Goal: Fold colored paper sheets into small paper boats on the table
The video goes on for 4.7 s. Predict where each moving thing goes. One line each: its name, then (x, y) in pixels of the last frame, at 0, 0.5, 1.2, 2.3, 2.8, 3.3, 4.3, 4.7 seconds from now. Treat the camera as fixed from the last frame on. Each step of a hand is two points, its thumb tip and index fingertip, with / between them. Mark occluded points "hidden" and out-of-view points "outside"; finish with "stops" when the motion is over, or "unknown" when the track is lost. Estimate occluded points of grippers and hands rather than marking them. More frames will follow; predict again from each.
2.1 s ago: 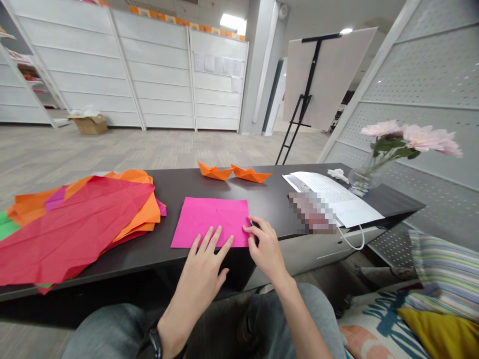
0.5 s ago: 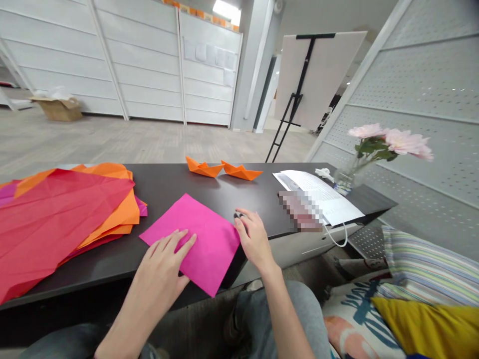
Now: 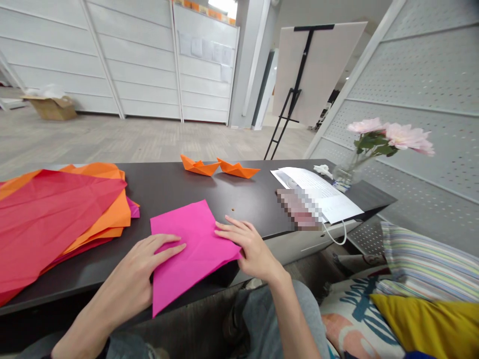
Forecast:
magenta folding paper sheet: (190, 247) (191, 235) (190, 236) (198, 222) (198, 224) (198, 224) (207, 227) (196, 233)
left hand: (168, 266)/(186, 248) (174, 258)/(178, 252) (171, 242)/(166, 230) (184, 268)/(199, 241) (163, 269)/(178, 242) (172, 248)/(167, 235) (174, 250)/(186, 252) (176, 255)/(190, 254)
right hand: (235, 254)/(214, 235) (219, 248)/(215, 247) (218, 239)/(214, 237) (206, 265)/(200, 235) (224, 248)/(217, 233) (227, 245)/(225, 234) (224, 239)/(238, 208) (233, 243)/(214, 226)

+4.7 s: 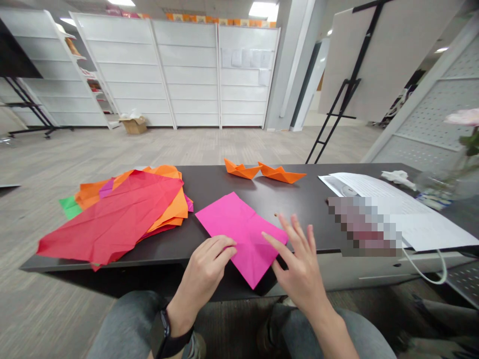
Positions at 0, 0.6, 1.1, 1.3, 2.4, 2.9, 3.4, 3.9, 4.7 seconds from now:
magenta folding paper sheet: (243, 234) (243, 220) (243, 216) (240, 219) (246, 237) (253, 226) stops
left hand: (225, 251)/(238, 253) (232, 241)/(238, 238) (238, 251)/(243, 246) (241, 262)/(249, 251) (219, 263)/(228, 255) (242, 237)/(238, 227) (247, 232)/(248, 212) (253, 250)/(254, 234) (248, 251)/(254, 235)
right hand: (279, 251)/(261, 231) (266, 238)/(261, 243) (267, 231)/(263, 227) (254, 247)/(249, 234) (263, 248)/(255, 233) (268, 242)/(257, 230) (266, 244)/(255, 232) stops

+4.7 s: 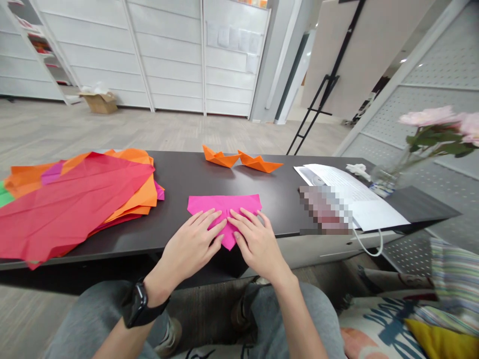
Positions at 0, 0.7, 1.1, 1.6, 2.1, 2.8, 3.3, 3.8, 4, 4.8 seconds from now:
left hand: (221, 237)/(228, 222) (220, 240)/(230, 229) (222, 238)/(229, 222) (222, 237)/(227, 223) (224, 237)/(226, 216) (215, 230)/(222, 220) (211, 232)/(219, 228) (216, 225)/(215, 219) (217, 225)/(220, 215) (217, 234)/(222, 215)
right hand: (237, 232)/(226, 219) (239, 231)/(229, 220) (237, 231)/(227, 222) (237, 231)/(227, 224) (233, 236)/(228, 224) (234, 219)/(231, 214) (237, 214)/(231, 199) (240, 223)/(230, 221) (240, 225)/(230, 222) (246, 234)/(243, 215)

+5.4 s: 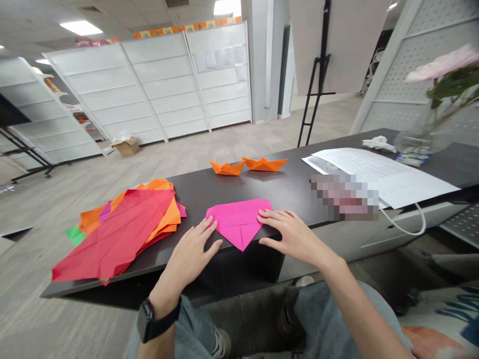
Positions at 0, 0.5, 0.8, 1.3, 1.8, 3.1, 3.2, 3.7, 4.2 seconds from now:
magenta folding paper sheet: (239, 219) (239, 230) (241, 228) (238, 223) (236, 220) (234, 201) (235, 202) (238, 205) (239, 205)
left hand: (219, 241)/(217, 221) (208, 239)/(211, 240) (215, 227)/(210, 219) (214, 245)/(215, 240) (211, 225)/(215, 224) (228, 212)/(223, 199) (228, 213)/(225, 206) (230, 213)/(225, 210) (231, 214)/(229, 213)
right hand: (262, 239)/(256, 220) (266, 228)/(264, 229) (267, 218)/(266, 213) (268, 230)/(261, 233) (266, 218)/(261, 218) (257, 205)/(255, 203) (257, 205)/(257, 199) (264, 211)/(262, 209) (270, 207)/(268, 208)

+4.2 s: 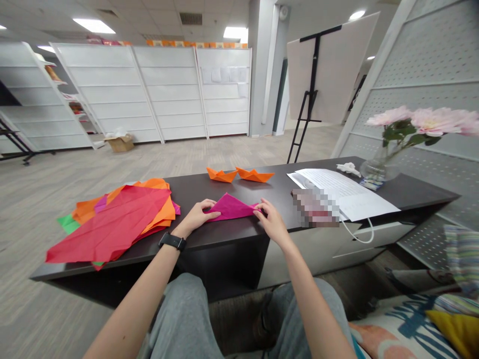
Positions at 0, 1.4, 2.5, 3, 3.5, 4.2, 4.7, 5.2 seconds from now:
left hand: (222, 214)/(220, 214) (221, 212)/(214, 206) (221, 211)/(216, 209) (204, 212)/(203, 209) (198, 216)/(199, 218) (206, 224)/(207, 217) (206, 224)/(207, 225) (206, 223)/(205, 224)

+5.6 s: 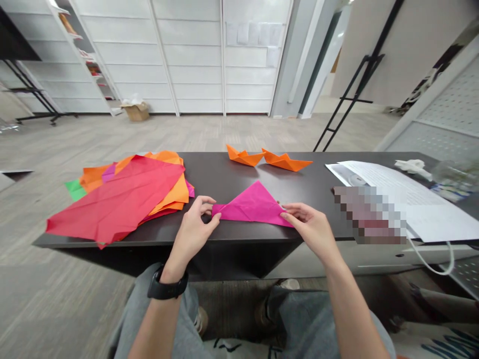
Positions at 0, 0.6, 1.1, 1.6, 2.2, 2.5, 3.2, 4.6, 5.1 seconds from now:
magenta folding paper sheet: (254, 206) (253, 205) (252, 203) (252, 207) (248, 201) (253, 199) (247, 200) (247, 195) (241, 199)
left hand: (220, 214)/(215, 205) (216, 214)/(219, 211) (218, 212)/(218, 209) (217, 210)/(214, 207) (275, 227)/(278, 224) (275, 230)/(276, 234) (272, 224)/(278, 226) (282, 224)/(280, 226) (282, 216)/(281, 214)
right hand: (280, 214)/(282, 209) (281, 216)/(280, 214) (279, 220)/(285, 210) (284, 216)/(286, 213) (286, 215)/(284, 216) (288, 213)/(286, 213) (294, 220)/(287, 216) (281, 221)/(276, 221) (282, 222)/(279, 215)

